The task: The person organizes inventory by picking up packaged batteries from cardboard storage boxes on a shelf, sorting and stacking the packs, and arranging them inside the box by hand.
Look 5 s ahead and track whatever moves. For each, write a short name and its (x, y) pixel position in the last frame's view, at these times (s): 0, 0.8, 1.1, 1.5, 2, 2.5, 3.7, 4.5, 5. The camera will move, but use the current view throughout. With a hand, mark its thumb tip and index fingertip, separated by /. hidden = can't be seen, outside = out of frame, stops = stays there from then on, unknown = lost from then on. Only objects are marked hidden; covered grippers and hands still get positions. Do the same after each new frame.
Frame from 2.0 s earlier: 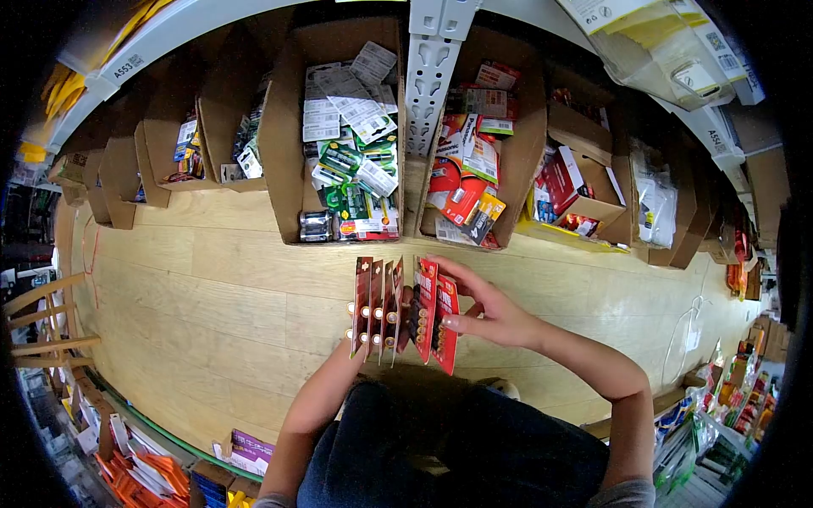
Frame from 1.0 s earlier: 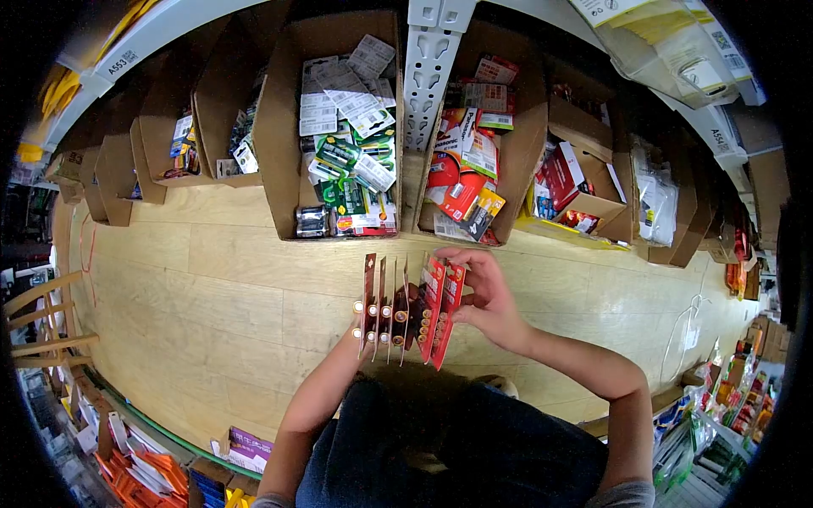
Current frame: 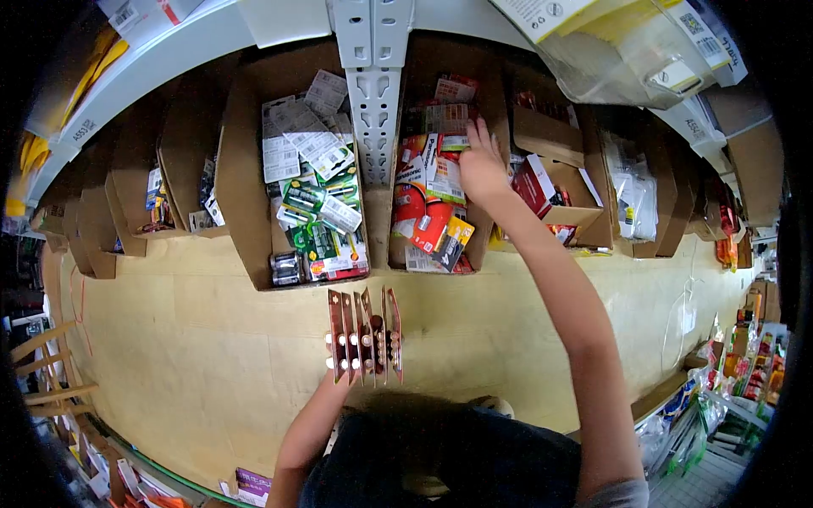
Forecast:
stack of red battery packs: (361, 338) (348, 338) (351, 346) (357, 349) (374, 337) (382, 328) (393, 334) (401, 342) (393, 343)
red and black two-battery pack: (447, 118) (446, 126) (462, 214) (469, 239) (418, 229) (413, 227) (418, 330) (396, 342) (387, 344)
small bunch of red four-battery packs: (394, 335) (382, 336) (390, 343) (396, 344) (408, 331) (421, 319) hidden hidden (433, 332)
left hand: (350, 319)/(365, 296) (329, 319)/(356, 306) (322, 328)/(355, 310) (326, 333)/(362, 311) (327, 342)/(379, 323) (359, 345)/(381, 323) (396, 350)/(402, 325) (387, 363)/(397, 339) (377, 366)/(389, 340)
right hand: (457, 155)/(461, 148) (472, 122)/(466, 112) (485, 166)/(473, 159) (467, 193)/(458, 182) (440, 202)/(432, 185) (419, 227)/(424, 223) (438, 319)/(433, 312) (426, 312)/(429, 310) (416, 209)/(451, 214)

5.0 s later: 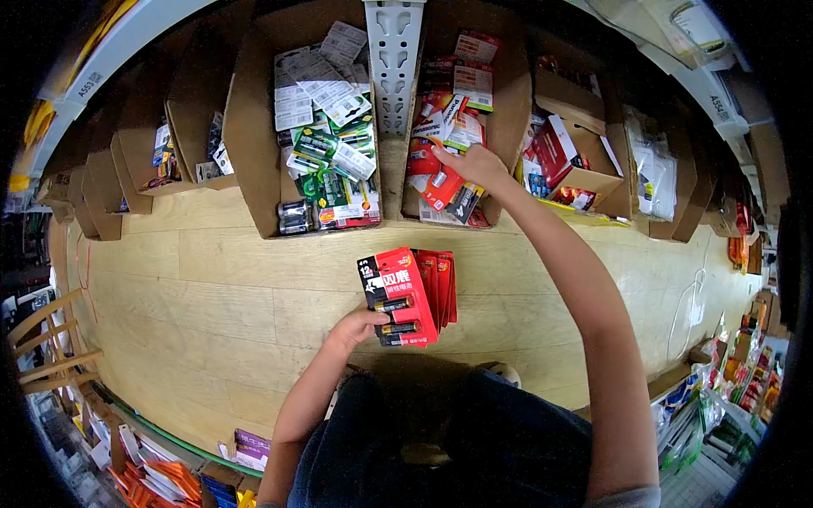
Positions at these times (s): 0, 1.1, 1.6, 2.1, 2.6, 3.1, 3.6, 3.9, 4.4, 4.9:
stack of red battery packs: (403, 297) (397, 299) (403, 300) (398, 300) (394, 304) (381, 319) (368, 344) stops
red and black two-battery pack: (396, 297) (391, 300) (395, 301) (391, 301) (386, 305) (366, 325) (351, 350) stops
open cardboard storage box: (466, 123) (466, 123) (466, 123) (466, 123) (465, 121) (474, 170) (472, 195) stops
red and black four-battery pack: (440, 213) (440, 213) (440, 213) (440, 213) (440, 213) (440, 213) (440, 213) (440, 213) (453, 317) (447, 310)
small bunch of red four-battery packs: (445, 287) (440, 290) (444, 292) (439, 290) (438, 293) (434, 307) (419, 338) stops
red and white Panasonic battery pack: (443, 187) (444, 111) (442, 135) (443, 74) (454, 160) stops
red and white Panasonic battery pack: (422, 157) hidden (430, 157) (436, 89) (458, 196) stops
left hand: (384, 320)/(398, 294) (378, 323)/(393, 299) (381, 323)/(396, 299) (378, 323)/(392, 298) (371, 329)/(388, 301) (351, 347)/(372, 315) (342, 362)/(357, 331) stops
right hand: (433, 156)/(469, 167) (457, 74)/(475, 76) (425, 144)/(450, 153) (455, 72)/(460, 78) (456, 230)/(458, 220) (477, 307)/(472, 299) (451, 339)/(457, 313) (453, 336)/(457, 311) (463, 323)/(451, 308) (455, 325)/(438, 316)

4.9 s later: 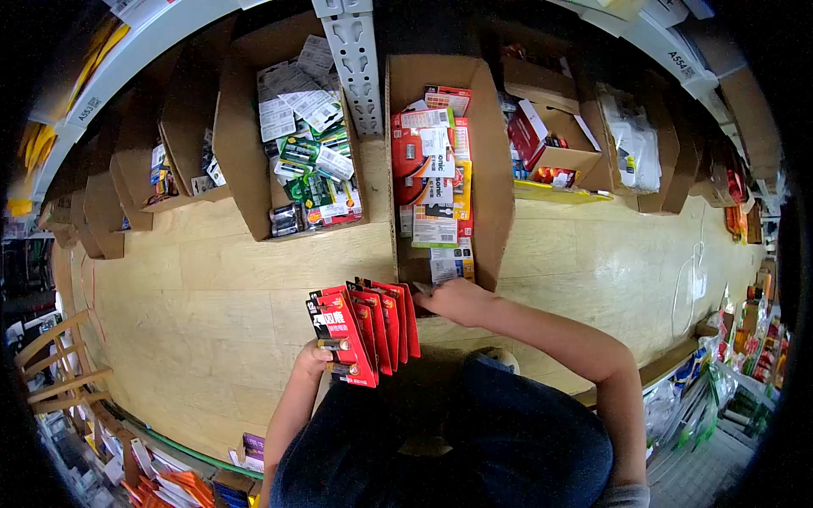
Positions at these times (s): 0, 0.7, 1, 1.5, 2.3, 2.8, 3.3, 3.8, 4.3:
stack of red battery packs: (357, 331) (355, 330) (356, 330) (357, 324) (358, 322) (382, 322) hidden hidden hidden
red and black two-battery pack: (340, 335) (340, 334) (341, 333) (341, 328) (342, 327) (372, 332) hidden hidden hidden
red and black four-battery pack: (428, 291) (432, 197) stops
yellow and black battery pack with blue back: (451, 263) (451, 263) (453, 255) (441, 264) (433, 168) (440, 132) stops
small bunch of red four-battery packs: (408, 320) (409, 316) (410, 317) (410, 311) (412, 309) (429, 293) (457, 259) (477, 276) (477, 274)
left hand: (335, 346)/(346, 321) (334, 348)/(347, 320) (335, 348)/(348, 319) (336, 345)/(350, 315) (342, 346)/(357, 314) (365, 350)/(380, 313) unknown
right hand: (441, 309)/(424, 301) (453, 272)/(440, 262) (446, 288)/(433, 281) (453, 203)/(443, 186) (458, 176)/(445, 169) (432, 277)/(424, 257) (468, 267)/(466, 251) (480, 299)/(481, 261) (489, 295)/(480, 267)

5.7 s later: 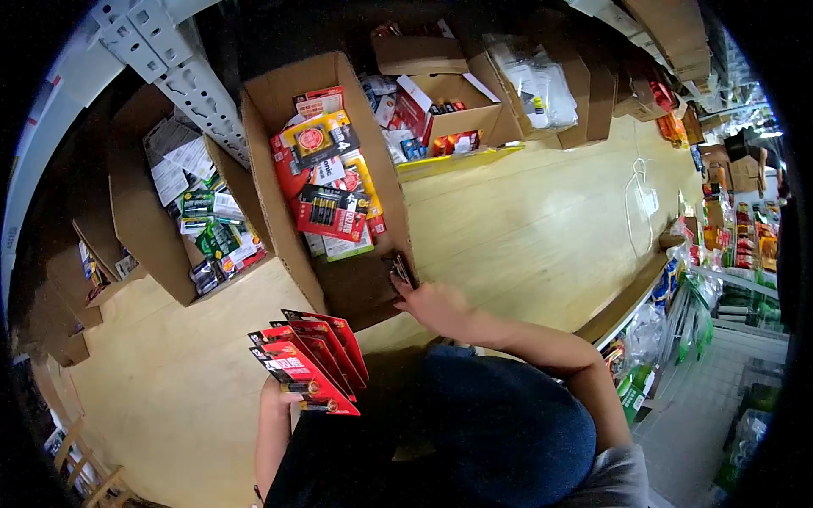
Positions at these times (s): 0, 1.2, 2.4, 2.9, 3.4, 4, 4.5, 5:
stack of red battery packs: hidden (380, 291) (355, 292) (352, 296) (352, 298) (350, 301) (341, 303) (338, 294)
small bunch of red four-battery packs: (401, 272) hidden (359, 262) (359, 262) hidden hidden hidden hidden
right hand: (403, 306)/(396, 277) (413, 263)/(394, 260) (376, 319)/(361, 273) (362, 296)/(352, 266) (340, 304)/(353, 272) (344, 308)/(346, 274) (369, 327)/(334, 280) (357, 292)/(341, 273)

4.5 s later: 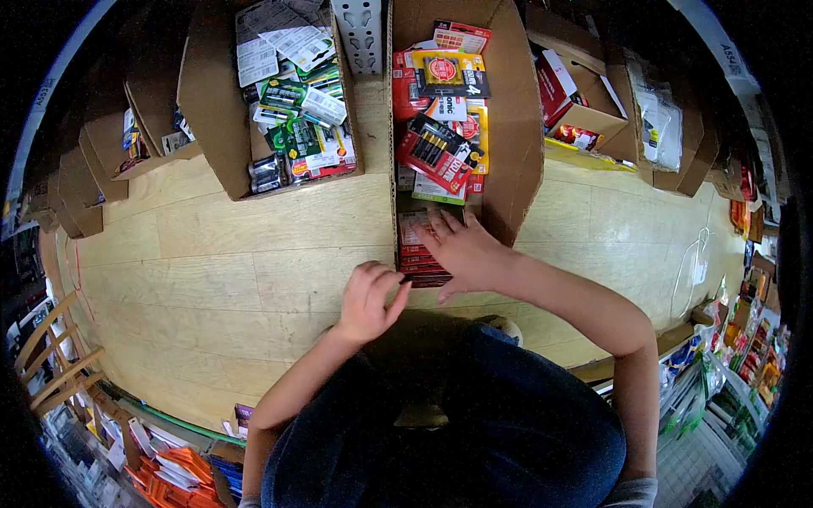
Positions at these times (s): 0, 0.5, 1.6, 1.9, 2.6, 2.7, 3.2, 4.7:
red and black four-battery pack: (438, 152) (438, 152) (438, 152) (438, 152) (438, 152) (438, 152) (438, 152) (483, 250)
left hand: (407, 286)/(402, 273) (396, 279)/(392, 266) (415, 289)/(417, 271) (418, 288)/(419, 270) (441, 288)/(446, 265) (439, 290)/(444, 266) (434, 290)/(442, 267) (418, 282)/(423, 265)
right hand: (442, 287)/(425, 224) (444, 246)/(434, 220) (426, 228)/(419, 217) (456, 237)/(454, 212) (492, 252)/(503, 210) (492, 255)/(501, 214) (495, 254)/(501, 215) (479, 228)/(475, 222)

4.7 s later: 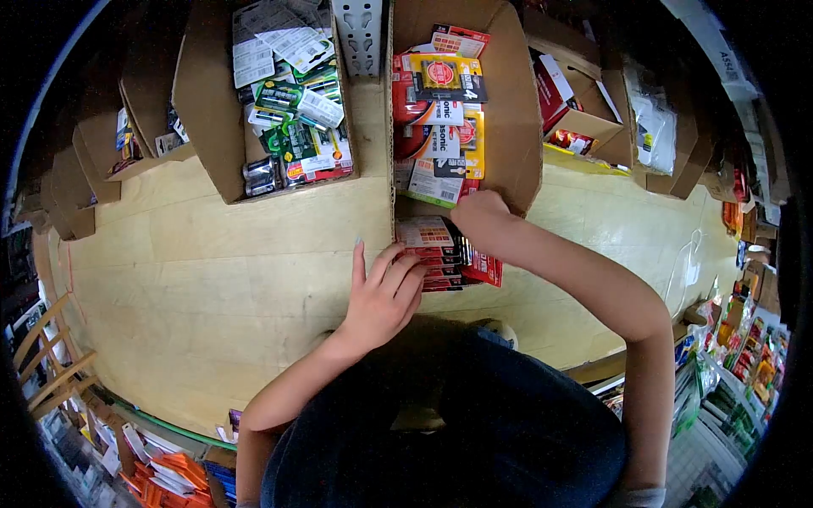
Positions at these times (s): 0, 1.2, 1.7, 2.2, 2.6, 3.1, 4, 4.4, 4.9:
yellow and black battery pack with blue back: (448, 79) (448, 79) (448, 79) (448, 79) (448, 79) (448, 79) (450, 84) (433, 56) (434, 62)
red and black two-battery pack: (459, 42) (451, 38) (449, 33) (459, 188) (468, 169) (422, 230) (424, 221) stops
left hand: (416, 287)/(421, 269) (424, 281)/(428, 266) (417, 286)/(422, 269) (406, 248)/(430, 228) (417, 255)/(431, 245) (382, 256)/(396, 250) (395, 259)/(409, 257) (398, 262)/(410, 260) (401, 263)/(413, 261)
right hand: (476, 232)/(472, 227) (455, 67)/(464, 55) (480, 48)/(474, 40) (497, 161)/(541, 159) (502, 158)/(507, 108) (434, 252)/(422, 241) (461, 153)/(453, 131) (475, 108)/(469, 80) (463, 107)/(443, 98)

